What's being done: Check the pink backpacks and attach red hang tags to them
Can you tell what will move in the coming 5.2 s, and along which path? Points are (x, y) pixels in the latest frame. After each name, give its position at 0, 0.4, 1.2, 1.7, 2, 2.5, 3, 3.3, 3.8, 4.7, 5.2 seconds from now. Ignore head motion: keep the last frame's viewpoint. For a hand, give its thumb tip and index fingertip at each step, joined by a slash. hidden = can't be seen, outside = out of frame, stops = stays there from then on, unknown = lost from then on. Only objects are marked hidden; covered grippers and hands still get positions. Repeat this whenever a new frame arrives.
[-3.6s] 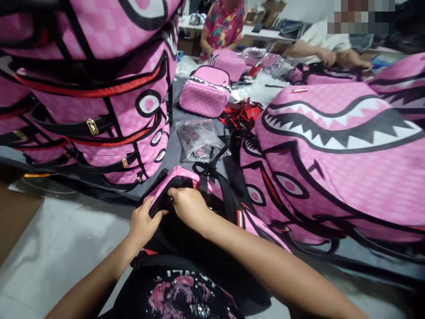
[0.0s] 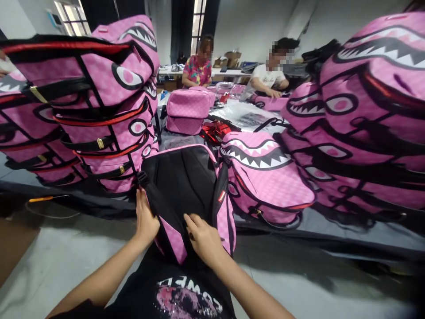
pink shark-face backpack: (186, 199) (191, 191) (190, 199) (189, 197) (188, 191) (184, 189) (182, 188) (182, 187) (182, 187) (186, 185) (209, 219)
green pen-shaped tool: hidden hidden (227, 229) (225, 228) (241, 207) (231, 186) (225, 188) (225, 188) (227, 186) (234, 197) (211, 203)
left hand: (158, 204)/(147, 186) (196, 191)/(201, 179) (209, 179)/(202, 171) (205, 169)/(196, 163) (207, 187)/(204, 175) (205, 189)/(204, 187) (204, 188)/(204, 188) (204, 187)/(203, 187) (205, 188)/(203, 187) (214, 194)/(206, 182) (194, 185)/(203, 162)
right hand: (195, 229)/(187, 215) (226, 211)/(234, 209) (219, 226)/(227, 227) (219, 227)/(227, 227) (250, 186)/(234, 194) (219, 181)/(222, 185) (214, 184)/(218, 187) (214, 183)/(217, 186) (214, 182)/(217, 186) (222, 190)/(224, 176) (205, 203)/(202, 195)

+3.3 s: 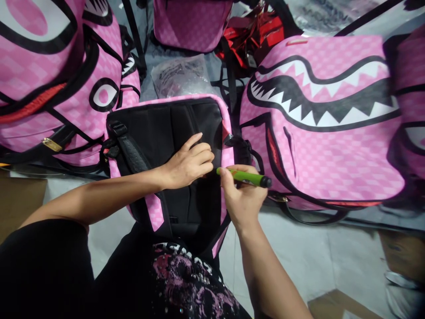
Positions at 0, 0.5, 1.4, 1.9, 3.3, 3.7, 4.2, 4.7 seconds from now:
pink shark-face backpack: (170, 168) (169, 168) (164, 200) (206, 247) (193, 211) (193, 210) (190, 208) (189, 210)
green pen-shaped tool: (243, 177) (248, 174) (278, 260) (213, 219) (213, 195) (214, 195) (208, 193) (213, 196)
left hand: (206, 170)/(204, 169) (207, 171)/(204, 168) (222, 214)/(208, 188) (185, 180)/(207, 138) (197, 174)/(216, 138) stops
right hand: (223, 168)/(229, 170) (225, 166)/(229, 170) (245, 224)/(269, 214) (203, 210)/(197, 210) (212, 199)/(202, 190) (208, 197)/(197, 191) (208, 196)/(197, 189) (205, 193)/(200, 186)

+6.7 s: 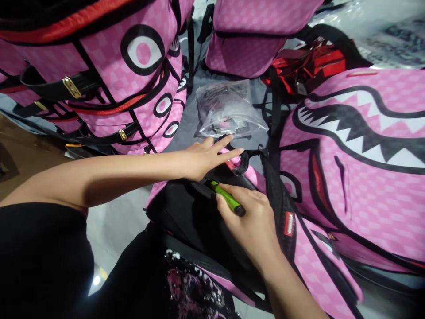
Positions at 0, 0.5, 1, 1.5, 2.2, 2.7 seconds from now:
pink shark-face backpack: (232, 230) (229, 227) (228, 228) (225, 211) (216, 195) (218, 194)
green pen-shaped tool: (226, 198) (219, 194) (218, 191) (308, 132) hidden hidden
right hand: (218, 193)/(214, 187) (215, 192)/(212, 185) (213, 189)/(209, 183) (292, 128)/(278, 126) (234, 127)/(233, 119) unknown

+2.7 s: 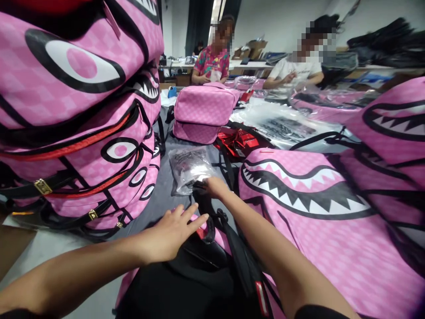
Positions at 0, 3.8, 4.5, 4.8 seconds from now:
pink shark-face backpack: (196, 279) (222, 64) stops
pink shark-face backpack: (319, 222) (358, 247) (285, 283) (259, 296)
left hand: (170, 237)/(206, 216) (292, 159)/(273, 144) (256, 171)/(262, 176) (204, 204)/(208, 209)

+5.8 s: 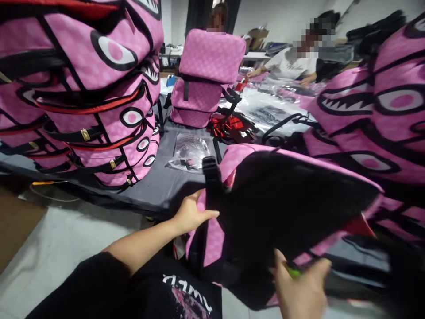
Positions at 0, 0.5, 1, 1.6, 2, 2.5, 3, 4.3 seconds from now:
pink shark-face backpack: (279, 222) (191, 216) (198, 215) (196, 204) (194, 200) (192, 198) (193, 194) (196, 202)
green pen-shaped tool: (235, 228) (228, 230) (229, 231) (248, 212) (248, 213) (246, 211) (247, 208) (249, 208)
left hand: (218, 212)/(214, 194) (158, 203)/(156, 191) (225, 200)/(215, 191) (214, 202)/(217, 189) (215, 199)/(216, 197) (218, 197)/(216, 197) stops

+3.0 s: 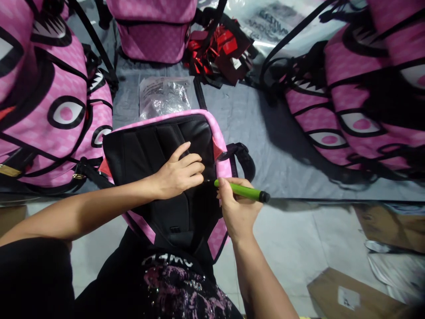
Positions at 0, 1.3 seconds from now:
pink shark-face backpack: (166, 182) (172, 191)

